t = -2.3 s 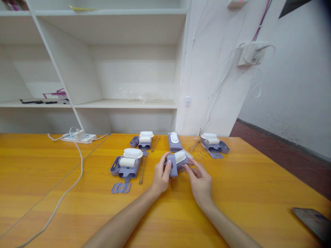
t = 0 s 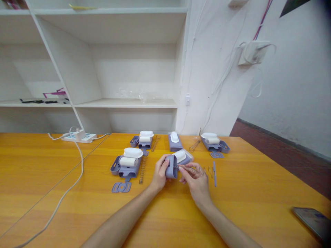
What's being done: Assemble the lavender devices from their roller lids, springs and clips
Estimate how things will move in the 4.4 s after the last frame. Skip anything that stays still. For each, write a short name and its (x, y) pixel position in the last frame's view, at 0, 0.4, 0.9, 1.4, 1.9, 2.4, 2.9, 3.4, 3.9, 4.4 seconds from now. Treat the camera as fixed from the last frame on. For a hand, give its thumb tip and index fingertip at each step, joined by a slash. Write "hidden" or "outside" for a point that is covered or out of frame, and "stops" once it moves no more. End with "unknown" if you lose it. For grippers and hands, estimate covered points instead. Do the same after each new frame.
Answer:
lavender end cap: (172, 167) (173, 169) (173, 172) (173, 174) (166, 163) (164, 161) (161, 160) (160, 159) (158, 157) (158, 157)
metal spring with lavender clip: (202, 172) (200, 172) (197, 175) (195, 177) (187, 160) (182, 157) (177, 154) (177, 155) (173, 151) (172, 150)
lavender device body with white oval lid: (182, 158) (182, 158) (182, 158) (182, 158) (182, 158) (179, 161) (179, 165) (180, 167) (190, 156) (199, 152)
left hand: (169, 159)/(174, 159) (171, 162)/(175, 159) (172, 167)/(175, 161) (172, 169)/(174, 161) (163, 157)/(166, 155) (160, 155)/(163, 155) (156, 154)/(159, 158) (156, 152)/(160, 158) (154, 152)/(157, 156) (153, 152)/(157, 157)
right hand: (182, 168)/(187, 167) (180, 170)/(183, 165) (178, 172)/(177, 170) (177, 172)/(176, 171) (185, 169)/(184, 159) (190, 171)/(187, 155) (189, 171)/(188, 159) (185, 178)/(187, 158) (196, 161)/(198, 152) (206, 158)/(207, 151)

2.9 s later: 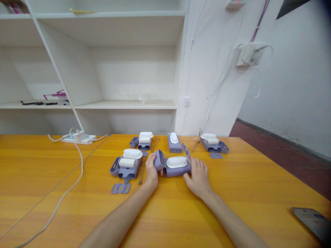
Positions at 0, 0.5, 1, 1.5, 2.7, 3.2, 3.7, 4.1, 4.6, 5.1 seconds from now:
lavender device body with white oval lid: (178, 165) (179, 168) (189, 157) (198, 152) (200, 157) (200, 157) (202, 157) (201, 158) (199, 160) (196, 161)
left hand: (155, 154)/(158, 158) (155, 153)/(159, 159) (153, 153)/(157, 157) (152, 153)/(156, 158) (153, 153)/(156, 157) (153, 153)/(156, 155) (154, 153)/(157, 153) (154, 154)/(156, 152) (161, 154)/(162, 151) (164, 155)/(164, 150)
right hand: (188, 172)/(187, 160) (184, 178)/(186, 158) (195, 162)/(197, 153) (204, 158)/(206, 152) (210, 156)/(210, 152) (212, 156)/(210, 151) (214, 156)/(212, 150) (213, 155)/(213, 149) (211, 156)/(209, 149) (206, 155)/(207, 150)

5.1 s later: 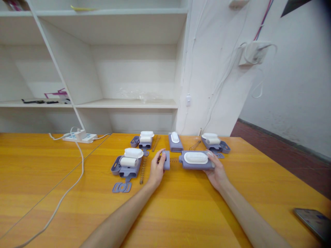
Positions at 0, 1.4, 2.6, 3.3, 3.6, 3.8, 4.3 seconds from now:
lavender device body with white oval lid: (198, 161) (196, 162) (191, 163) (191, 163) (190, 163) stops
left hand: (166, 155)/(165, 150) (167, 156)/(169, 154) (168, 157)/(169, 154) (167, 156)/(170, 155) (172, 160)/(169, 156) (171, 159)/(169, 155) (182, 172)/(169, 151)
right hand: (208, 155)/(208, 150) (206, 156)/(205, 152) (202, 157)/(202, 153) (202, 157)/(201, 153) (200, 158)/(200, 152) (200, 158)/(201, 153) (200, 158)/(198, 154)

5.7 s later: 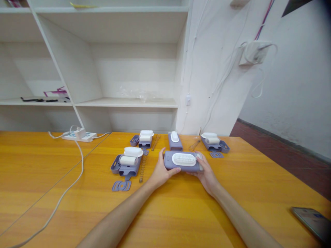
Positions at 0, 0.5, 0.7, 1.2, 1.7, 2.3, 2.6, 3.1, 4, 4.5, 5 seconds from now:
lavender end cap: (168, 161) (170, 156) (172, 164) (180, 181) (194, 192) (195, 191) (201, 195) (245, 198) (243, 193) stops
lavender device body with white oval lid: (185, 161) (188, 159) (190, 162) (187, 167) (188, 174) (187, 172) (193, 176) (231, 179) (217, 163) stops
white oval lid: (209, 135) (209, 135) (209, 135) (209, 135) (209, 135) (209, 135) (209, 135) (209, 135) (209, 135) (203, 134) (202, 136)
left hand: (180, 169)/(167, 149) (180, 167)/(167, 148) (183, 176)/(172, 149) (192, 196)/(181, 163) (194, 201)/(188, 177) (192, 200)/(181, 188) (189, 190)/(180, 187) (190, 190)/(179, 188) stops
right hand: (199, 157)/(196, 152) (203, 156)/(197, 153) (204, 154)/(197, 152) (193, 159)/(201, 153) (189, 159)/(189, 156) (182, 169)/(184, 155) (190, 170)/(191, 162) (224, 171)/(226, 159) (209, 137)/(215, 130) (200, 135)/(206, 131) (200, 137)/(207, 135)

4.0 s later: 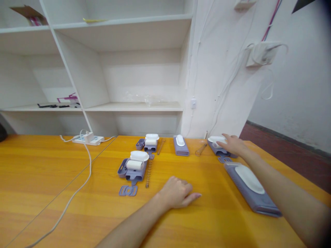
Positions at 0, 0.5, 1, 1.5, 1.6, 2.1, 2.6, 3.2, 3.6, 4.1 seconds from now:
right hand: (217, 141)/(222, 134) (207, 139)/(213, 134) (208, 141)/(215, 139) (209, 140)/(217, 136) (209, 141)/(215, 137) (209, 141)/(217, 138) (210, 141)/(217, 135) (212, 143)/(215, 139) (211, 144)/(217, 138) unknown

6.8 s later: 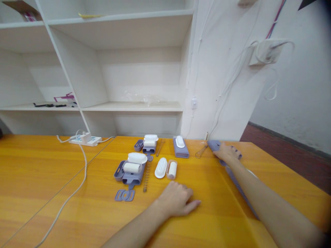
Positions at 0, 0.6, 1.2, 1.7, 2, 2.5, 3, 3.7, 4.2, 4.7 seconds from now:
white roller with clear cover: (172, 169) (172, 169) (175, 172) (177, 169) (185, 178) (177, 176) (173, 168) (174, 169) (182, 176) (201, 185)
lavender device body with keyhole slot: (217, 147) (198, 155) (192, 172) (192, 172) (193, 172) (192, 172) (191, 174) (190, 175) (190, 176) (189, 172)
left hand: (199, 204)/(187, 200) (186, 182)/(183, 181) (179, 176)/(176, 165) (177, 173)/(179, 164) (183, 173)/(181, 167) (180, 170)/(176, 165) (176, 171)/(175, 165) (178, 174)/(176, 165) (183, 182)/(189, 168) (196, 196)/(197, 178)
right hand: (215, 151)/(223, 148) (198, 160)/(205, 152) (194, 180)/(197, 168) (192, 180)/(198, 167) (187, 189)/(190, 171) (188, 188)/(188, 172) (189, 185)/(193, 170) (190, 187)/(191, 172) (194, 185)/(194, 174) (199, 188)/(199, 174)

